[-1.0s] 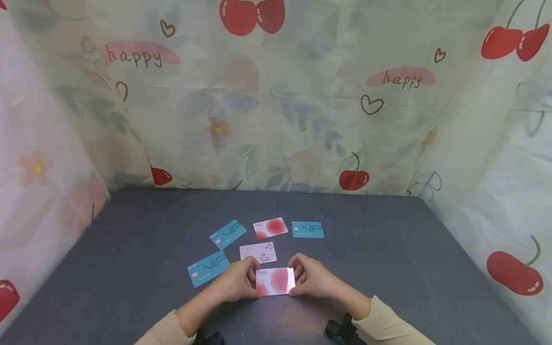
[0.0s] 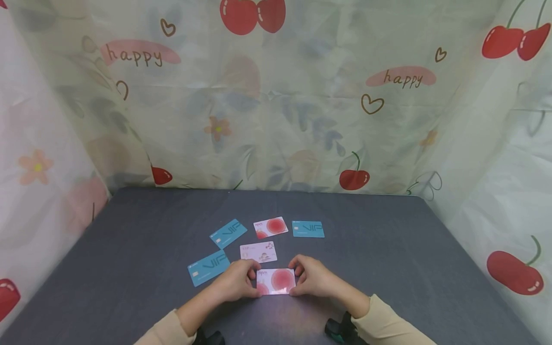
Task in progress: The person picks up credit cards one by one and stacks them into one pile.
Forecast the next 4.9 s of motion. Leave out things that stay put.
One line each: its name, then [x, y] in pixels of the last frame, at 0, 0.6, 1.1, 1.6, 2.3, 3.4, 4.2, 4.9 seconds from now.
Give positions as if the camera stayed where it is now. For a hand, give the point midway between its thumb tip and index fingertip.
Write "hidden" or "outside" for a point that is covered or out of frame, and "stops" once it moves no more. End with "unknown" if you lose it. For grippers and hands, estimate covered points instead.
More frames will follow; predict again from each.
left hand: [263, 278] [263, 279] [264, 278] [264, 279] [263, 277] [267, 264] [282, 238] [291, 228]

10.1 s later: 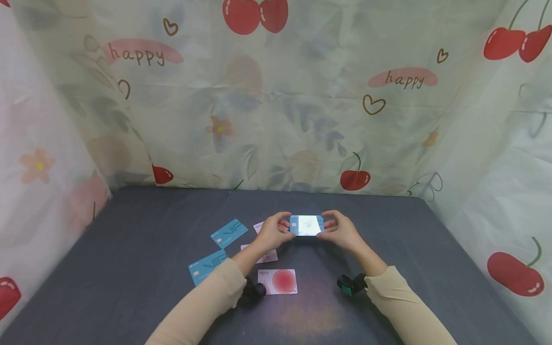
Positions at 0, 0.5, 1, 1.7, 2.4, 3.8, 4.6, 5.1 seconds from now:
blue VIP card: [307, 225] [304, 227] [303, 230] [298, 231] [293, 235] [283, 242] [280, 246] [279, 248]
left hand: [292, 223] [290, 225] [287, 226] [282, 229] [278, 231] [268, 240] [265, 243] [265, 245]
right hand: [319, 223] [317, 225] [315, 227] [311, 228] [306, 231] [297, 239] [293, 243] [293, 244]

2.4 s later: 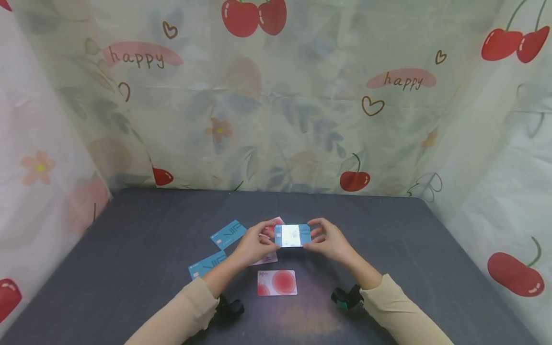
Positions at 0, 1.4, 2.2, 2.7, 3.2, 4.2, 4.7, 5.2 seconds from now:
blue VIP card: [292, 236] [283, 243] [279, 247] [278, 249] [278, 251] [277, 258] [277, 261] [276, 264]
left hand: [278, 232] [268, 241] [264, 244] [264, 246] [263, 248] [261, 254] [261, 257] [260, 260]
right hand: [306, 232] [296, 240] [293, 244] [293, 245] [292, 248] [292, 253] [291, 256] [290, 259]

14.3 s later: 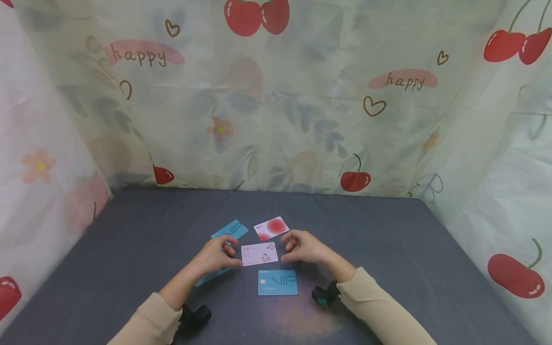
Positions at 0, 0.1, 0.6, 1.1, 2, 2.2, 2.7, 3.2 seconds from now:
pale pink illustrated card: [260, 254] [260, 254] [260, 254] [259, 254] [259, 254] [260, 253] [261, 247] [264, 241]
left hand: [241, 251] [241, 251] [244, 250] [245, 251] [246, 252] [245, 251] [247, 245] [250, 239]

